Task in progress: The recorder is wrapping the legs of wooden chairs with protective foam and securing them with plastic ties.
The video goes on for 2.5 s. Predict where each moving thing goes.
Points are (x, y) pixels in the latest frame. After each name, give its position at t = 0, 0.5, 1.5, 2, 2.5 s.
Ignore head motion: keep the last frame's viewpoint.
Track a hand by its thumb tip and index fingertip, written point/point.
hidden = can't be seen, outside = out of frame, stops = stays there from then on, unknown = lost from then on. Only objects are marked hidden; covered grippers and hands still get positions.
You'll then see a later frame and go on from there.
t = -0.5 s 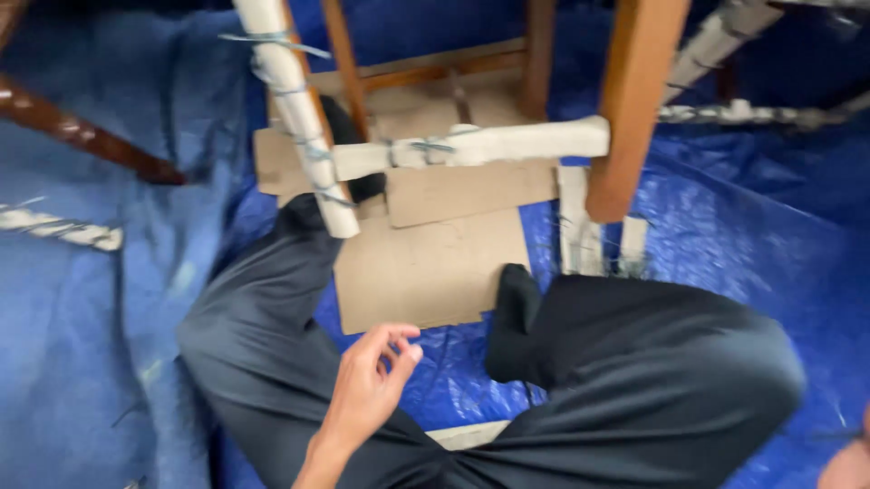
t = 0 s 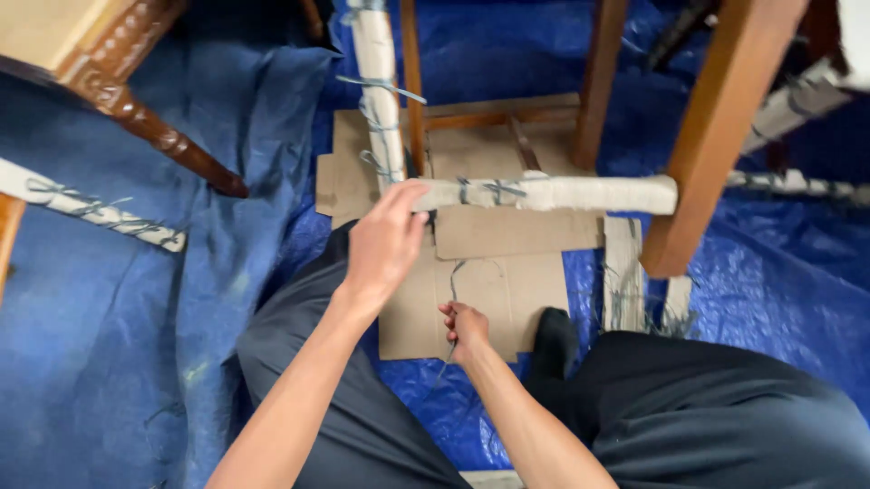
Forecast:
thin grey-blue plastic tie: (454, 310) (423, 256) (406, 210) (420, 166) (419, 198)
left hand: (421, 215)/(423, 191) (416, 209)/(416, 182) (414, 195)/(415, 190) (409, 208)/(413, 200) (407, 196)/(413, 187)
right hand: (455, 302)/(447, 304) (430, 210)/(426, 212) (411, 236)/(408, 239) (424, 131)/(430, 137) (492, 181)/(474, 190)

